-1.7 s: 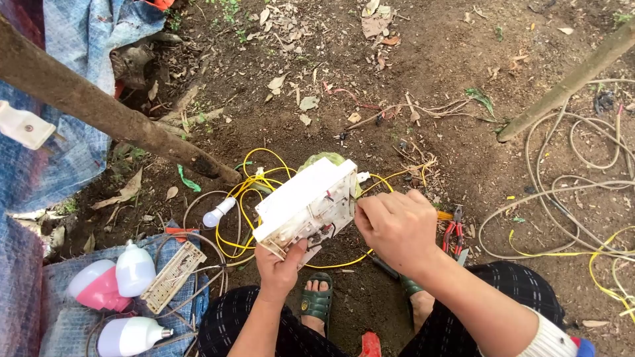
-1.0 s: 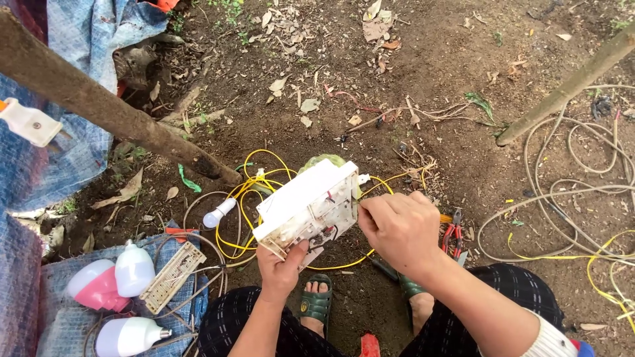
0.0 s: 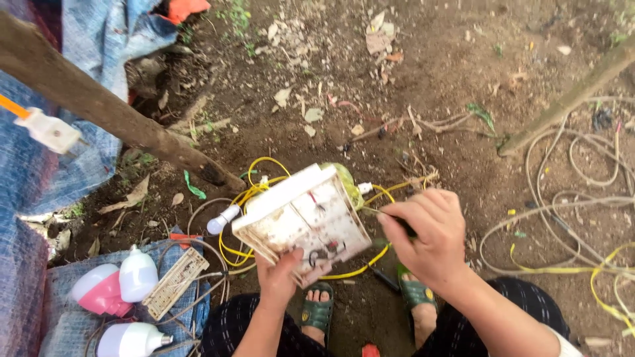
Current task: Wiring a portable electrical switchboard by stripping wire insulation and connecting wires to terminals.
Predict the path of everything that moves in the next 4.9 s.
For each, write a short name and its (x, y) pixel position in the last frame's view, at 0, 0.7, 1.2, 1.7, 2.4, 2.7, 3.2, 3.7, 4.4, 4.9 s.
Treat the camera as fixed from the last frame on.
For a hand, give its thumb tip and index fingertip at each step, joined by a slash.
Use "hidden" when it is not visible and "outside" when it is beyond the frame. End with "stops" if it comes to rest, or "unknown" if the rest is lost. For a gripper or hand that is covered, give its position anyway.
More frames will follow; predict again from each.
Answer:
white switchboard panel: (303, 224) (307, 251) (302, 246) (296, 249) (303, 247) (303, 229) (301, 223) (309, 219) (308, 232) (315, 233)
green leafy stem: (392, 218) (383, 256) (378, 244) (373, 234) (425, 219) (420, 214) (411, 206) (411, 201) hidden hidden
left hand: (299, 258)/(276, 217) (303, 287)/(280, 244) (301, 283)/(277, 246) (299, 284)/(262, 250) (304, 279)/(284, 253) (306, 266)/(298, 241) (304, 255)/(298, 234) (310, 259)/(303, 241) (312, 271)/(301, 244) (315, 274)/(302, 247)
right hand: (385, 216)/(386, 216) (379, 246)/(379, 243) (370, 242)/(369, 243) (358, 237)/(357, 237) (359, 225)/(363, 232) (363, 216)/(366, 218) (355, 212)/(355, 215) (356, 208)/(356, 213) (364, 229)/(362, 225) (367, 228)/(363, 225)

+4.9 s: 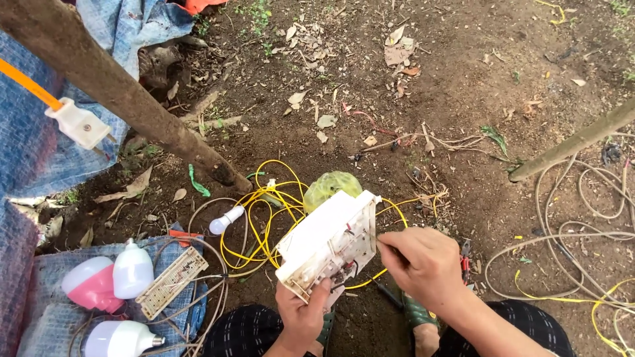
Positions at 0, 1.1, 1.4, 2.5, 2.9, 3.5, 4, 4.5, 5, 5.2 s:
white switchboard panel: (329, 244) (316, 240) (313, 239) (312, 241) (312, 243) (310, 243) (309, 247) (310, 246) (305, 246) (308, 251)
green leafy stem: hidden (438, 235) (436, 237) (459, 247) (453, 243) (454, 240) (451, 240) (446, 240) (456, 244) (451, 244)
left hand: (326, 287)/(316, 257) (316, 278)/(309, 248) (314, 277)/(308, 247) (310, 280)/(298, 246) (313, 282)/(300, 246) (311, 283)/(285, 246) (312, 284)/(284, 248) (313, 282)/(287, 247) (307, 283)/(270, 250) (311, 287)/(280, 255)
right hand: (386, 245)/(383, 242) (376, 237)/(373, 241) (371, 236)/(374, 246) (383, 244)/(384, 248) (382, 240)/(386, 249) (380, 242)/(384, 245) (376, 240)/(381, 247) (371, 240)/(379, 248) (380, 240)/(382, 241) (374, 238)/(379, 245)

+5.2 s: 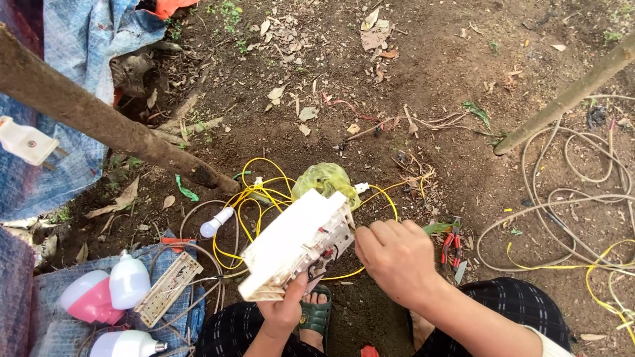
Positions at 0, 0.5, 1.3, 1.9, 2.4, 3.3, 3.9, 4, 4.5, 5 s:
white switchboard panel: (297, 246) (288, 244) (290, 243) (285, 267) (305, 276) (308, 258) (304, 260) (309, 257) (312, 247) (303, 240)
green leafy stem: (437, 228) (436, 223) (420, 223) (390, 233) (397, 244) (394, 241) (391, 239) (397, 241) (426, 251) (473, 175)
left hand: (303, 282)/(269, 253) (297, 280)/(255, 246) (297, 278)/(268, 252) (288, 307)/(280, 257) (296, 300)/(278, 252) (311, 298)/(285, 266) (305, 300)/(273, 251) (306, 298)/(279, 250) (302, 282)/(293, 251) (290, 275)/(286, 252)
right hand: (359, 229)/(365, 236) (361, 228)/(365, 235) (354, 230)/(357, 231) (401, 245)/(401, 238) (406, 260)/(404, 245) (372, 257)/(369, 239) (408, 246)/(403, 239) (393, 261)/(396, 257) (366, 296)/(365, 295) (377, 218)/(379, 170)

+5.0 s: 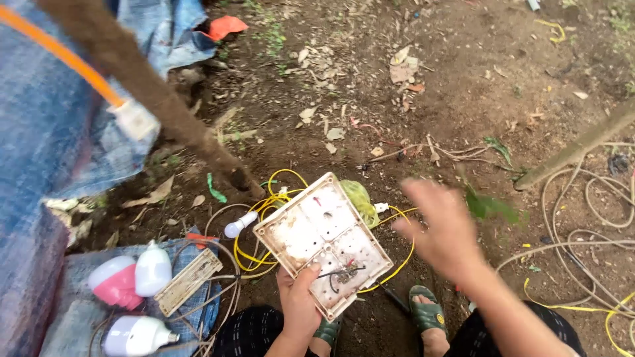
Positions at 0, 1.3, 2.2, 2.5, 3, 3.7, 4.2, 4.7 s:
white switchboard panel: (323, 245) (345, 238) (352, 214) (351, 214) (348, 220) (340, 219) stops
green leafy stem: (486, 206) (467, 239) stops
black-handled screwdriver: (394, 298) (394, 298) (394, 298) (394, 298) (394, 298) (394, 298) (405, 317) (408, 265)
left hand: (313, 272)/(310, 252) (326, 249)/(324, 230) (350, 225)/(331, 230) (352, 225)/(331, 225) (344, 224)/(332, 234) (278, 267)/(264, 246) (288, 318)/(287, 307) (197, 323)/(179, 297)
right hand: (399, 224)/(404, 180) (363, 242)/(358, 241) (359, 222)/(372, 217) (360, 223)/(372, 220) (359, 239)/(373, 223) (414, 246)/(413, 244) (416, 324)/(411, 323) (406, 268)/(402, 258)

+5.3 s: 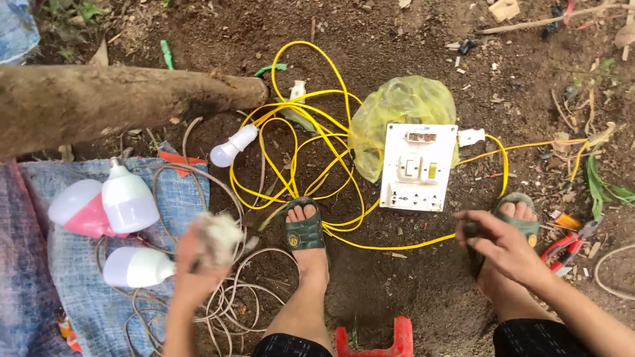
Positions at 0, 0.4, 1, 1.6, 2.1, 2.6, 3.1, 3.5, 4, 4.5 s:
black-handled screwdriver: (469, 231) (353, 254) (325, 253) (336, 256) (339, 247) (342, 248) (344, 254) (341, 259) (348, 262) (351, 249)
old beige socket board: (216, 241) (286, 261) (289, 256) (294, 259) (305, 267) (307, 268) (311, 278) (311, 275) stops
left hand: (232, 250)/(221, 218) (308, 277)/(269, 235) (280, 265)/(284, 235) (304, 277)/(281, 241) (306, 270)/(294, 250) (312, 286)/(296, 247) (316, 301)/(301, 245) (327, 314)/(308, 239) (320, 307)/(322, 249) (322, 304)/(316, 248)
right hand: (474, 241)/(457, 215) (380, 267)/(355, 246) (362, 268)/(339, 242) (356, 265)/(335, 251) (324, 273)/(323, 272) (326, 275)/(321, 268) (331, 282)/(322, 273) (327, 284)/(326, 274) (337, 293)/(331, 285) (334, 273)/(327, 263)

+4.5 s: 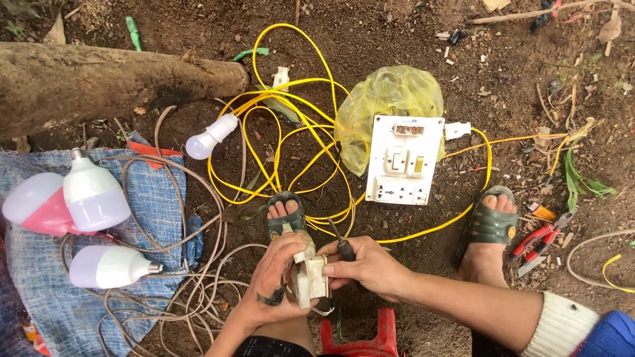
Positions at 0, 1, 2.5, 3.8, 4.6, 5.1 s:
black-handled screwdriver: (343, 246) (331, 262) (336, 256) (326, 252) (328, 241) (330, 238)
old beige socket board: (307, 270) (303, 257) (303, 257) (298, 243) (302, 231) (299, 235)
small cream socket module: hidden hidden hidden (314, 273) (311, 263) (315, 253)
left hand: (314, 303)/(307, 246) (320, 306)/(311, 248) (317, 286)/(312, 255) (303, 286)/(305, 246) (311, 269)/(313, 234) (309, 253)/(307, 236)
right hand: (327, 271)/(319, 260) (317, 290)/(323, 283) (319, 280)/(324, 270) (313, 283)/(319, 276) (315, 264)/(323, 265) (316, 262)/(320, 256)

